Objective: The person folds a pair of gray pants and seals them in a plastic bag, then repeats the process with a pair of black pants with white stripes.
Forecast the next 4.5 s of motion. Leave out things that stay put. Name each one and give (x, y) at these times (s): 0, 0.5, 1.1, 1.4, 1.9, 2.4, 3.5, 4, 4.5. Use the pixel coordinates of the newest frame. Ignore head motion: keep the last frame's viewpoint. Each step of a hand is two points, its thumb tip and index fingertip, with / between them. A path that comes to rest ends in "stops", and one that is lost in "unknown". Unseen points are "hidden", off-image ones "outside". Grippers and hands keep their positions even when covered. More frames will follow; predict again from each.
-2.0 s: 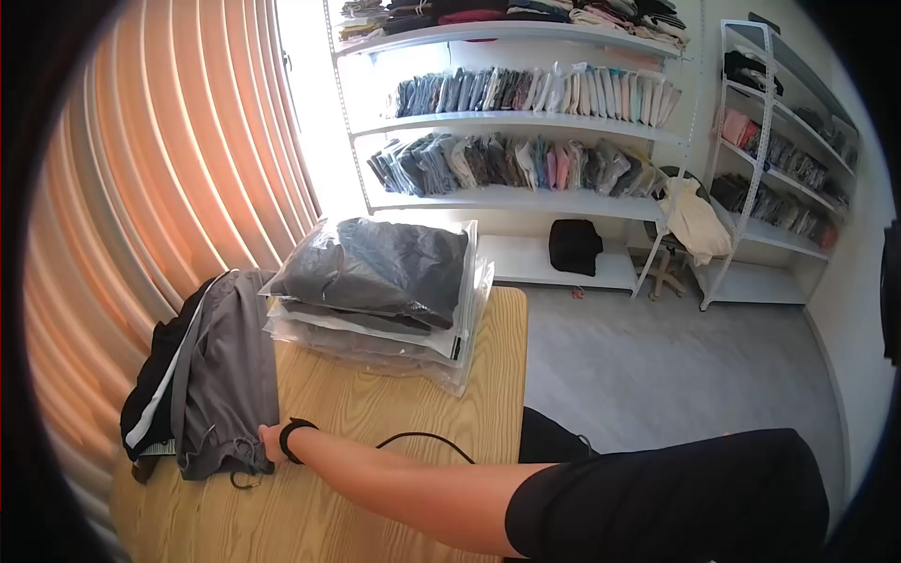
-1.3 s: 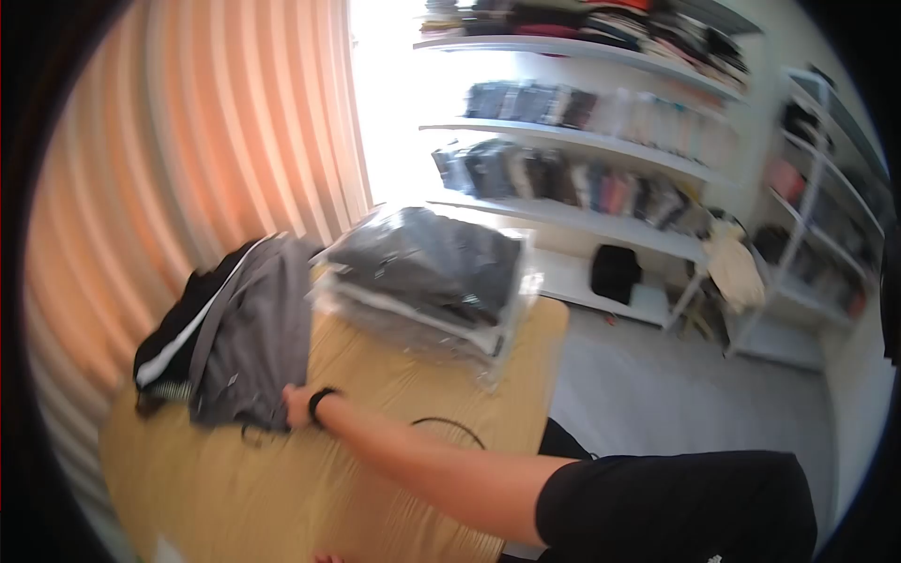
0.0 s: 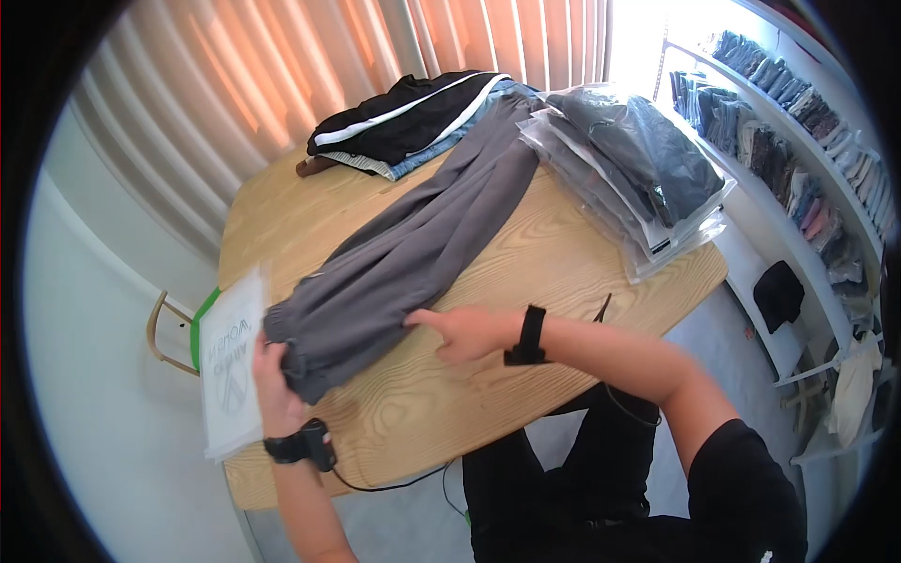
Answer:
gray pants: (408, 260) (368, 303) (339, 359) (342, 370) (342, 366) (355, 358) (361, 359) (366, 363) (338, 384)
left hand: (284, 343)/(278, 318) (188, 442)/(192, 416) (246, 487)/(232, 469) (217, 432)/(199, 418) (219, 400)/(214, 400) (230, 467)/(217, 454) (302, 516)/(291, 500) (240, 523)/(227, 522) (210, 524)/(202, 523)
right hand: (441, 355)/(414, 323) (480, 275)/(449, 247) (505, 354)/(504, 336) (506, 379)/(509, 360) (480, 282)/(446, 258) (494, 264)/(473, 244) (589, 186)/(577, 175) (619, 259)/(602, 241) (599, 224)/(589, 217)

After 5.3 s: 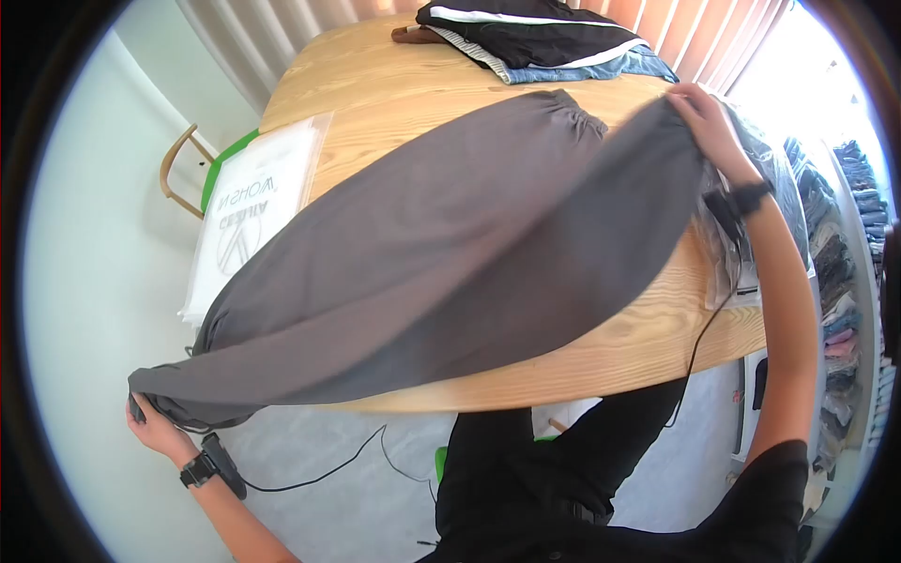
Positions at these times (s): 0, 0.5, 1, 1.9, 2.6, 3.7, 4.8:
gray pants: (450, 267) (400, 228) (402, 286) (565, 266) (550, 253) (554, 237) (455, 271)
left hand: (135, 395)/(132, 396) (182, 339)/(200, 344) (196, 354)/(196, 352) (327, 272)/(295, 242) (519, 227)/(500, 211) (612, 314)/(586, 259) (360, 330)/(361, 327)
right hand: (676, 97)/(674, 92) (559, 111)/(584, 108) (676, 144)/(677, 135) (747, 162)/(750, 113) (681, 327)/(699, 286) (716, 314)/(700, 294) (551, 333)/(557, 288)

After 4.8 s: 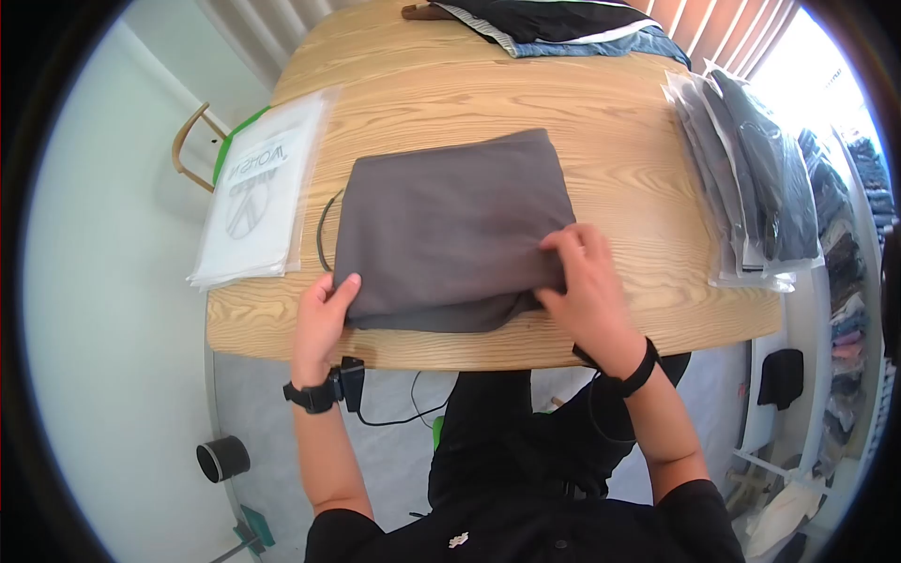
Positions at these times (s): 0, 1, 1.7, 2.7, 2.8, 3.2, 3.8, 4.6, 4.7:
gray pants: (450, 228) (504, 210) (493, 220) (569, 231) (584, 235) stops
left hand: (357, 283)/(359, 282) (556, 276)/(579, 264) (449, 332)/(451, 319) (518, 354)/(521, 333) (513, 349)/(524, 329) (464, 188)/(475, 168) (469, 204)/(469, 204) (464, 219)/(467, 204) (464, 218)/(467, 205)
right hand: (543, 290)/(548, 244) (533, 298)/(544, 239) (543, 338)/(541, 278) (634, 298)/(666, 253) (641, 299)/(668, 259) (481, 342)/(479, 284) (432, 285)/(462, 223) (443, 325)/(457, 256) (442, 327)/(455, 264)

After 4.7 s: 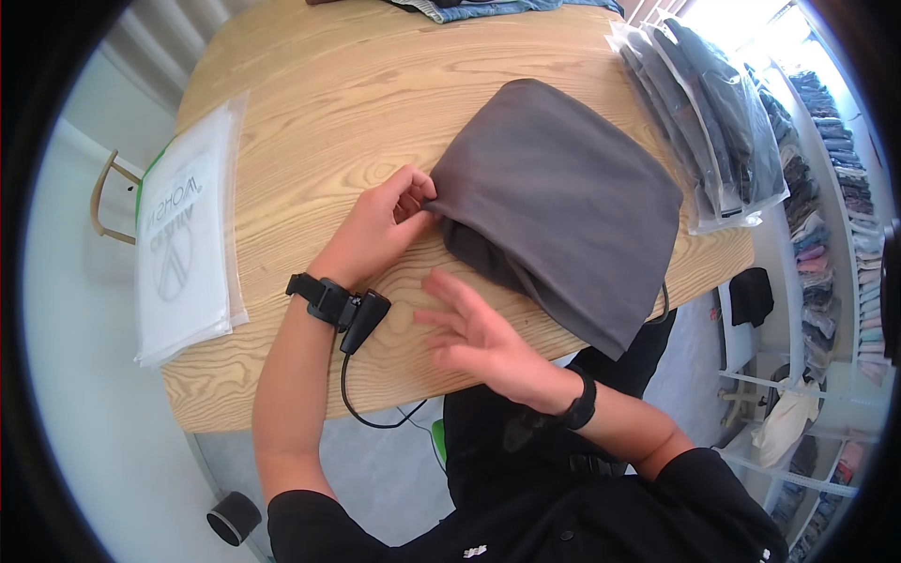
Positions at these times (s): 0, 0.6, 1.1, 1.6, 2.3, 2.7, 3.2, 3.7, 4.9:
gray pants: (560, 208) (555, 189) (567, 192) (590, 194) (573, 191) (564, 181) (571, 181) (585, 179) (549, 146)
left hand: (428, 217)/(428, 200) (417, 221)/(428, 205) (411, 226)/(416, 218) (492, 246)/(510, 232) (488, 238)/(511, 233) (493, 244)/(506, 247) (520, 248)/(535, 240) (565, 255)/(577, 257) (541, 225)/(539, 212)
right hand: (440, 357)/(431, 275) (496, 269)/(489, 205) (572, 342)/(570, 278) (623, 310)/(637, 291) (613, 309)/(620, 290) (634, 279)/(642, 276) (628, 290)/(639, 271) (630, 279)/(642, 279) (635, 257)/(644, 240)

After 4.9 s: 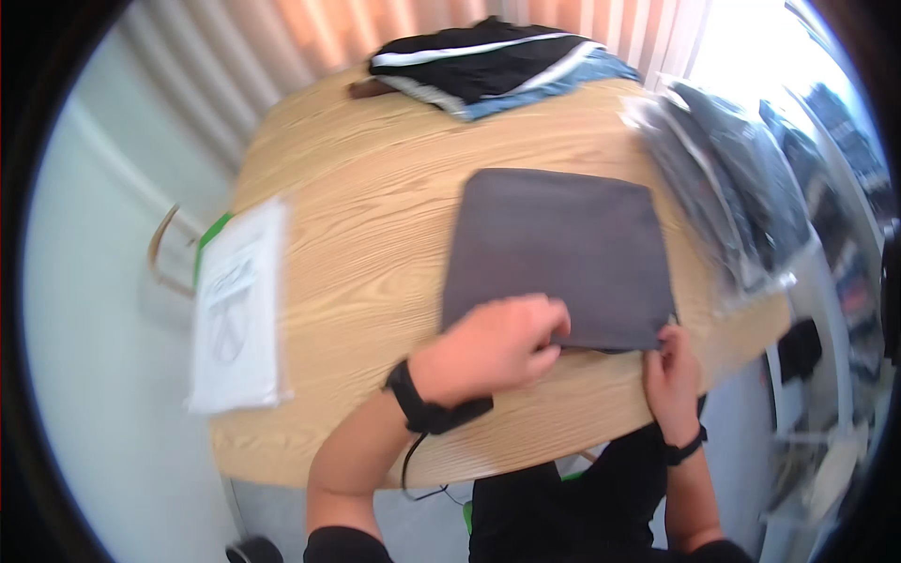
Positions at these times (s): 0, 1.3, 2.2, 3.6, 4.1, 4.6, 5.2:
gray pants: (560, 256) (539, 267) (584, 323) (643, 374) (641, 391) (641, 409) (573, 434)
clear plastic bag with IN SHOW label: (239, 307) (335, 212) (367, 232) (374, 241) (431, 232) (451, 247) (456, 260)
left hand: (545, 340)/(545, 328) (359, 217)/(354, 187) (415, 217)/(421, 223) (493, 370)/(524, 339) (461, 309)/(477, 253) (486, 351)/(482, 333) (490, 309)/(495, 302)
right hand: (654, 354)/(662, 337) (666, 357)/(674, 346) (631, 300)/(635, 282) (640, 411)/(633, 351) (639, 438)/(642, 348) (639, 464)/(643, 355) (610, 513)/(590, 415)

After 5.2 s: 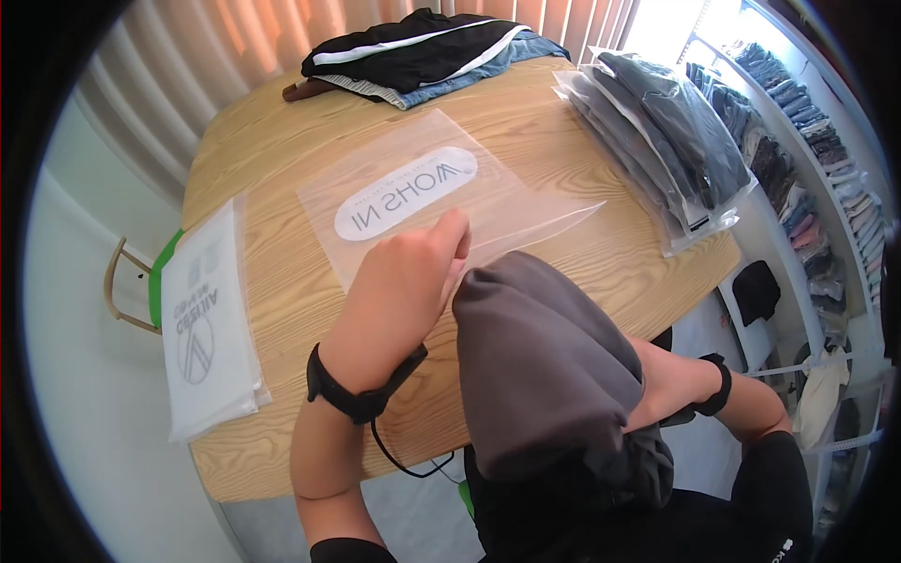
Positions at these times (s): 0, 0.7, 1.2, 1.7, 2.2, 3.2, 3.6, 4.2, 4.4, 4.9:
gray pants: (552, 373) (572, 333) (539, 282) (500, 241) (449, 223) (588, 178) (573, 181) (495, 179) (497, 181) (498, 166)
clear plastic bag with IN SHOW label: (422, 211) (454, 205) (496, 236) (484, 181) (441, 160) (621, 129) (568, 124) (503, 167) stops
left hand: (455, 258)/(459, 252) (460, 296)/(502, 218) (570, 390)/(614, 343) (571, 396)/(608, 334) (598, 396)/(612, 366) (533, 279)/(550, 258) (456, 224)/(451, 192) (508, 267)/(510, 250) (510, 265)/(513, 250) (506, 265)/(501, 252)
right hand: (609, 435)/(565, 346) (619, 395)/(583, 297) (564, 351)/(551, 263) (515, 319)/(516, 248) (514, 319)/(552, 231) (650, 185)/(614, 170) (600, 152)/(546, 145) (489, 187)/(522, 142) (503, 187)/(517, 160) (546, 216)/(520, 191)

